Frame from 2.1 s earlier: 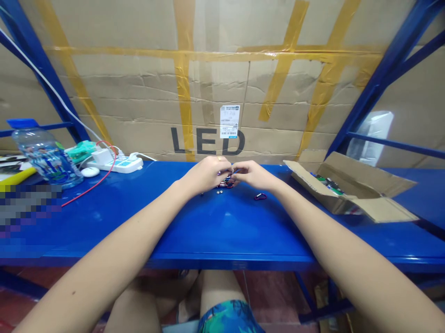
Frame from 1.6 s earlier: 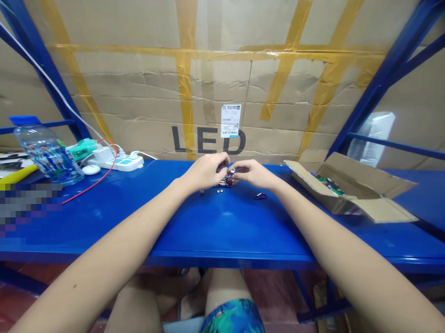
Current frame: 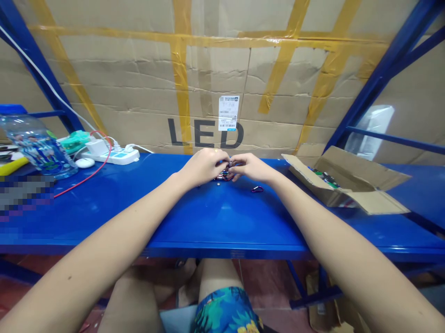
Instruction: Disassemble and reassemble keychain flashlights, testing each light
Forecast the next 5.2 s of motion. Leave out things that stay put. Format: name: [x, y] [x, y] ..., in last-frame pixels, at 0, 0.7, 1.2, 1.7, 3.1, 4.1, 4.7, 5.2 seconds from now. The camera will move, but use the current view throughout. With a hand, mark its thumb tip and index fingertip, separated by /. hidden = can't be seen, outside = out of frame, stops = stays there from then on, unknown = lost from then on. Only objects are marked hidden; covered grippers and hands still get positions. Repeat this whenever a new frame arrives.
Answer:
purple keychain flashlight body: [228, 166] [228, 167] [228, 168] [227, 166] [206, 148] [225, 157] [223, 158] [225, 161]
left hand: [225, 163]/[229, 165] [220, 172]/[221, 174] [215, 184]/[218, 188] [225, 159]/[228, 160] [208, 139]/[210, 133] [226, 159]/[228, 159] [226, 157]/[226, 166] [226, 159]/[227, 164]
right hand: [228, 171]/[226, 170] [229, 172]/[227, 170] [227, 173]/[226, 172] [228, 174]/[226, 172] [203, 186]/[198, 191] [227, 157]/[232, 157] [227, 157]/[232, 158] [226, 160]/[233, 162]

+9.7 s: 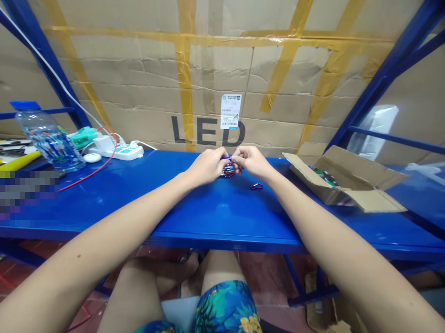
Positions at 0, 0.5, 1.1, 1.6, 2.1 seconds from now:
right hand: [229, 158]/[235, 161] [231, 157]/[236, 159] [231, 158]/[235, 160] [229, 156]/[234, 157] [242, 175]/[248, 172]

